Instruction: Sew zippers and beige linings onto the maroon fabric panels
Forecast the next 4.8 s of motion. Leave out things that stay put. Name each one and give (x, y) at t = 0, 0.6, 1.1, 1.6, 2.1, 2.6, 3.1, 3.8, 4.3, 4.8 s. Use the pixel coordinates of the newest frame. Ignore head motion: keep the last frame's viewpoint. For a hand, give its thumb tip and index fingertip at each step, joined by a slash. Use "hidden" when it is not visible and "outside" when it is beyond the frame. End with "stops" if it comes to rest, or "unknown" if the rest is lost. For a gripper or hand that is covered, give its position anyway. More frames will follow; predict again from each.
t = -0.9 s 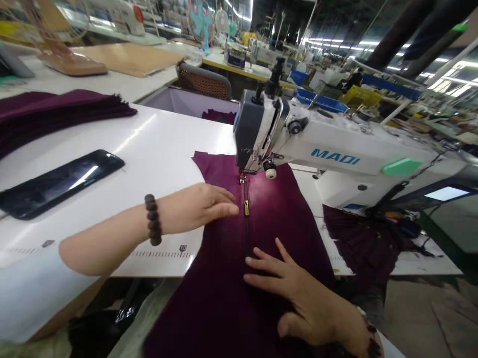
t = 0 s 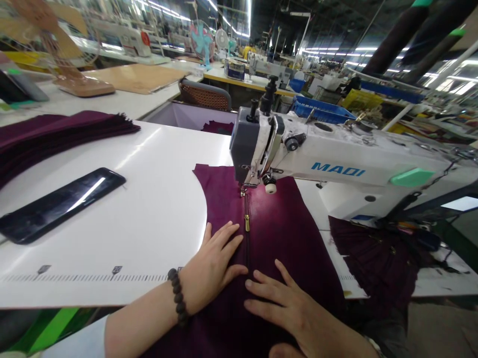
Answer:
maroon fabric panel with zipper: (250, 264) (250, 261) (250, 252) (249, 250) (249, 243) (248, 234) (248, 232) (247, 234) (248, 231) (248, 227)
left hand: (239, 266)/(242, 238) (239, 270)/(245, 241) (248, 275)/(248, 239) (252, 273)/(249, 238) (248, 256)/(245, 227) (243, 241)/(245, 215) (241, 235)/(244, 209) (238, 287)/(248, 248) (238, 266)/(248, 233) (235, 265)/(246, 229)
right hand: outside/(244, 307) (248, 238)/(242, 221) (255, 236)/(244, 222) (258, 236)/(245, 221) (251, 225)/(245, 209) (249, 213)/(244, 197) (249, 210)/(247, 194) (254, 230)/(246, 209) (253, 218)/(246, 200) (252, 216)/(246, 198)

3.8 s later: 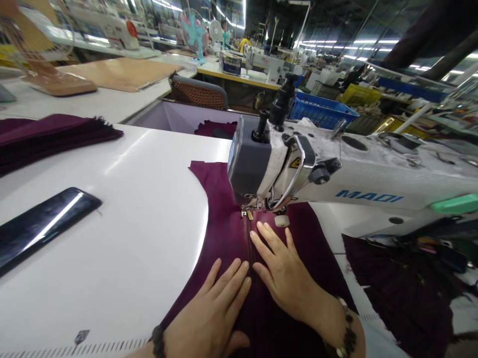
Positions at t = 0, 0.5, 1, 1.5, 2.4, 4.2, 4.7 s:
maroon fabric panel with zipper: (252, 266) (253, 261) (253, 258) (252, 253) (249, 238) (250, 223) (256, 256)
left hand: (243, 338)/(254, 285) (242, 309)/(254, 265) (239, 308)/(251, 260) (234, 302)/(250, 262) (239, 271)/(249, 240) (236, 237)/(245, 220) (243, 247)/(239, 219)
right hand: (260, 262)/(250, 234) (259, 245)/(250, 222) (257, 243)/(249, 220) (256, 241)/(249, 218) (254, 225)/(249, 216) (257, 209)/(253, 212) (261, 252)/(258, 233)

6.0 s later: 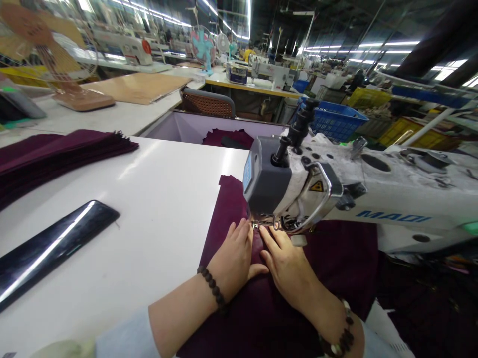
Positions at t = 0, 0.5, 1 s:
left hand: (266, 273)/(255, 228) (266, 268)/(258, 224) (266, 261)/(260, 222)

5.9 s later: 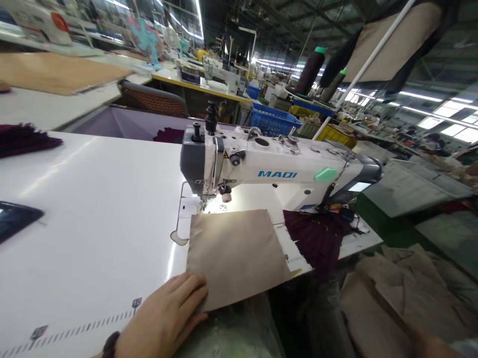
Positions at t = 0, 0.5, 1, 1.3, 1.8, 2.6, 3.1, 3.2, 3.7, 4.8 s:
beige lining piece: (235, 255) (231, 251) (227, 247) (223, 245) (223, 245) (234, 255) (231, 249) (229, 247) (226, 250) hidden
beige lining piece: hidden outside (421, 312) stops

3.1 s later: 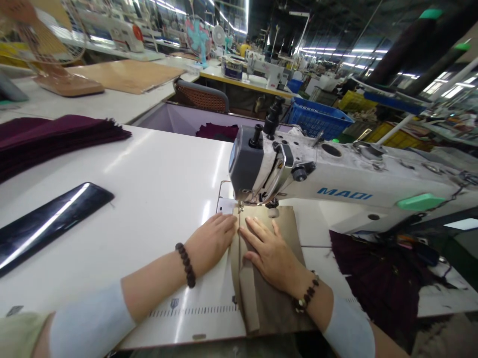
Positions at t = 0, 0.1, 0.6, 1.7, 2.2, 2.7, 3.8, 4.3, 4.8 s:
beige lining piece: (269, 266) (268, 266) (266, 270) hidden hidden hidden (267, 270) (272, 297) (271, 291)
maroon zipper strip: hidden hidden hidden hidden (399, 262) (433, 255) (242, 267) (243, 297) (242, 294)
left hand: (234, 238)/(240, 233) (238, 282)/(250, 274) (233, 348)/(258, 354) unknown
right hand: (247, 251)/(240, 228) (246, 252)/(241, 227) (243, 261)/(236, 236) (399, 274)/(373, 257) (413, 269)/(397, 263) (416, 264)/(400, 259) (247, 235)/(242, 216) (248, 258)/(237, 237) (248, 262)/(236, 239)

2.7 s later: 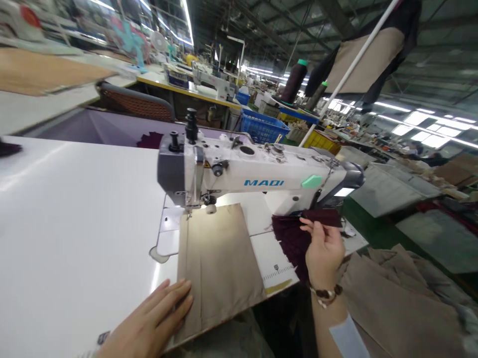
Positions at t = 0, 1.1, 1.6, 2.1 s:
beige lining piece: hidden (213, 268) (218, 291) (220, 286)
maroon zipper strip: (321, 217) (188, 274) (189, 303) (190, 301)
right hand: (314, 225)/(308, 225) (194, 242)/(189, 224) (196, 263)/(183, 246) (196, 267)/(182, 248)

